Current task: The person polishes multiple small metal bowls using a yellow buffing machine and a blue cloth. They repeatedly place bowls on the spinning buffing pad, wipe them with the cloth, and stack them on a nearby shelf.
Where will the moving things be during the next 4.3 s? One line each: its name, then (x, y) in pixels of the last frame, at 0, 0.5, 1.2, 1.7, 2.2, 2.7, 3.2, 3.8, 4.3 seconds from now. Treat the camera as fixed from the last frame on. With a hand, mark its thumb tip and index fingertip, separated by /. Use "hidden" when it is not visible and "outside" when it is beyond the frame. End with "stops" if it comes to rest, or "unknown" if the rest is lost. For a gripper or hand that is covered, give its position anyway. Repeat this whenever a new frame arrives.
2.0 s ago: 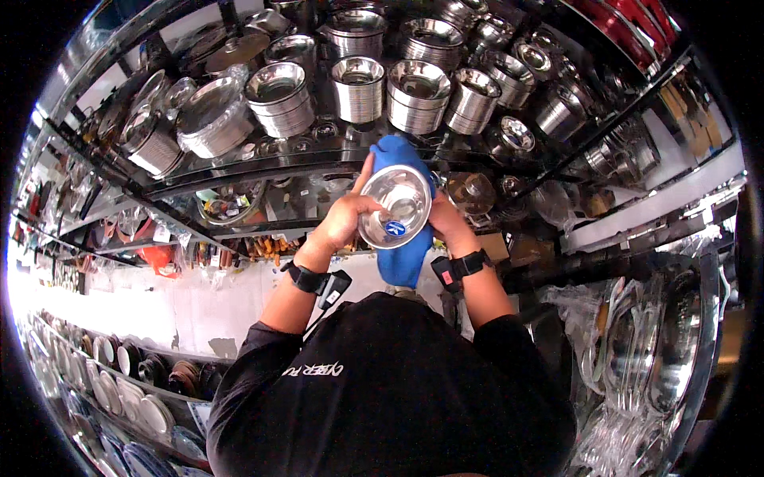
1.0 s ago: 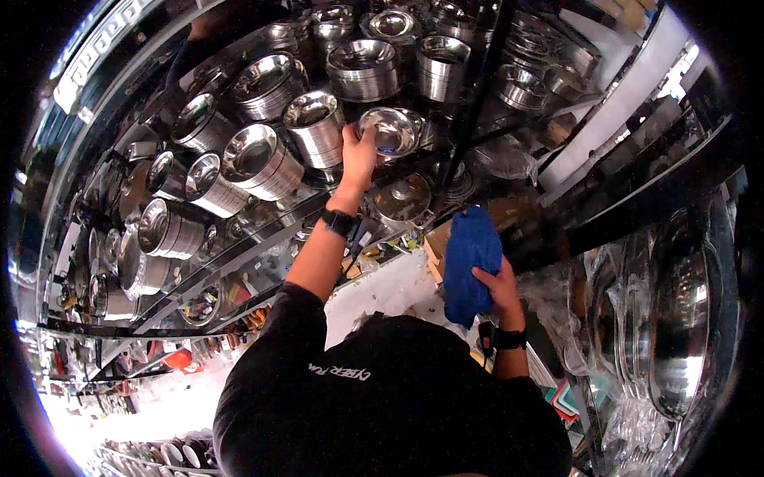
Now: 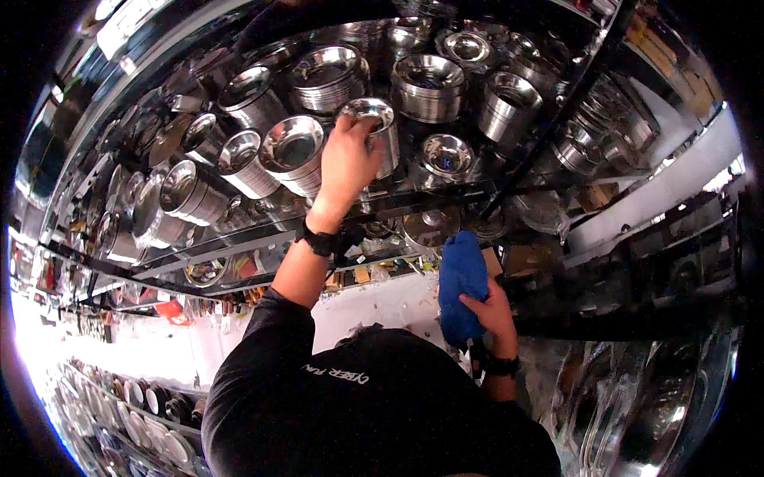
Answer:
blue cloth: (462, 286) (451, 284) (409, 297) (322, 321) (289, 288) (277, 280) (309, 258) (266, 257) (322, 299)
small steel bowl: (368, 116) (369, 114) (369, 246) (292, 273) (256, 278) (241, 270) (235, 276) (292, 303) (254, 266)
left hand: (375, 140)/(373, 120) (359, 133)/(358, 125) (340, 253)/(344, 247) (273, 271)/(288, 252) (256, 281)/(252, 256) (244, 278)/(237, 252) (218, 268)/(229, 247) (276, 289)/(247, 247) (240, 260)/(231, 234)
right hand: (461, 296)/(468, 275) (451, 295)/(457, 270) (414, 301)/(428, 233) (323, 314)/(303, 280) (282, 288)/(289, 256) (284, 274)/(262, 251) (320, 264)/(309, 230) (291, 294)/(279, 276) (328, 299)/(318, 276)

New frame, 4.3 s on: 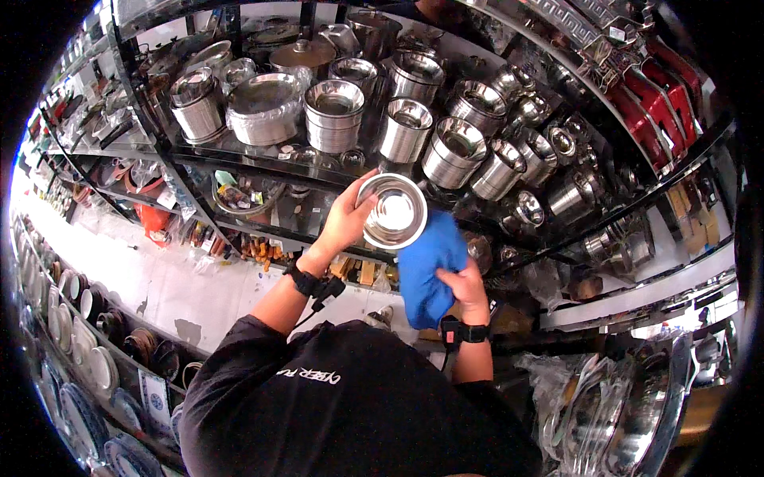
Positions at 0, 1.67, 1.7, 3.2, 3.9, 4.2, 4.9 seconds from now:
blue cloth: (430, 268) (460, 283) (461, 279) (503, 310) (495, 305) (511, 285) (423, 282)
small steel bowl: (392, 211) (477, 255) (480, 255) (530, 209) stops
small steel bowl: (507, 155) (507, 155) (507, 155) (507, 155) (516, 157) (522, 210) (423, 236)
left hand: (377, 199)/(377, 172) (479, 249)/(481, 241) (483, 249)/(485, 242) (512, 168)/(516, 159) (511, 157)/(513, 154) (511, 205)/(515, 202) (403, 223)/(422, 211)
right hand: (436, 270)/(437, 248) (466, 285)/(466, 266) (466, 290)/(466, 270) (503, 323)/(512, 300) (495, 318)/(510, 289) (511, 296)/(546, 263) (433, 286)/(428, 249)

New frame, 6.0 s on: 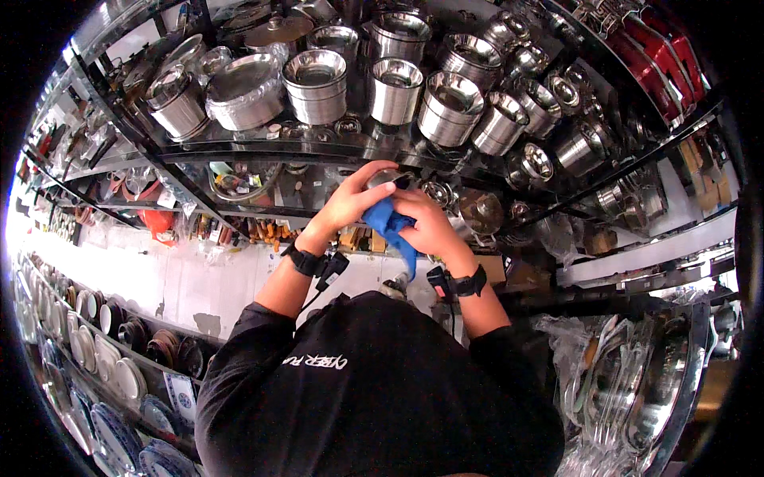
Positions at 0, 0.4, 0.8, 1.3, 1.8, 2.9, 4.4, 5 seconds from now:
blue cloth: (389, 227) (397, 224) (460, 203) (439, 174) (460, 251) (529, 289) (517, 265) (492, 247)
small steel bowl: (389, 186) (387, 180) (372, 181) (413, 221) (415, 197) (530, 155) (538, 162) (538, 162)
small steel bowl: (507, 109) (507, 109) (507, 109) (507, 109) (507, 109) (507, 109) (519, 108) (496, 208)
left hand: (392, 185)/(397, 166) (394, 192)/(391, 158) (349, 163)/(368, 155) (398, 195)/(404, 196) (405, 180)/(398, 193) (521, 149)/(510, 151) (512, 112)/(510, 104) (477, 209)/(495, 191)
right hand: (399, 226)/(385, 205) (406, 214)/(391, 190) (470, 210)/(479, 178) (439, 218)/(444, 190) (463, 252)/(461, 229) (532, 294)/(536, 282) (519, 273)/(526, 253) (498, 252)/(503, 224)

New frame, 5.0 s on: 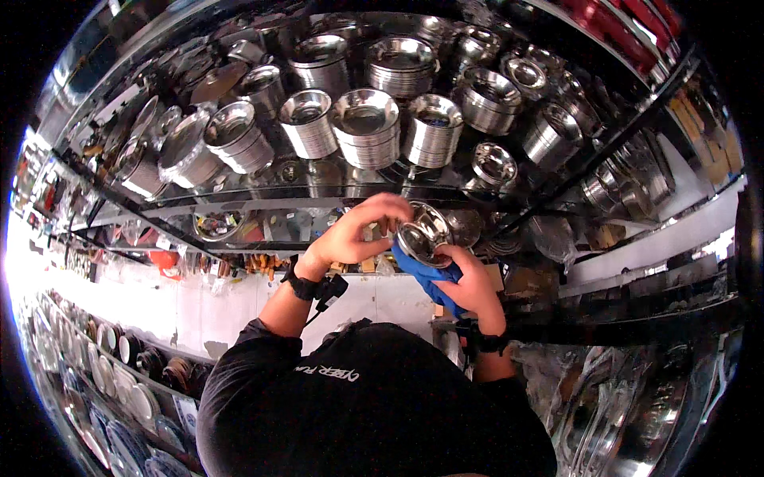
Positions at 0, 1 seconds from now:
blue cloth: (430, 274) (329, 265)
small steel bowl: (423, 233) (301, 230)
left hand: (389, 241)/(406, 217) (303, 244)/(305, 209)
right hand: (438, 279)/(440, 248) (322, 259)/(323, 231)

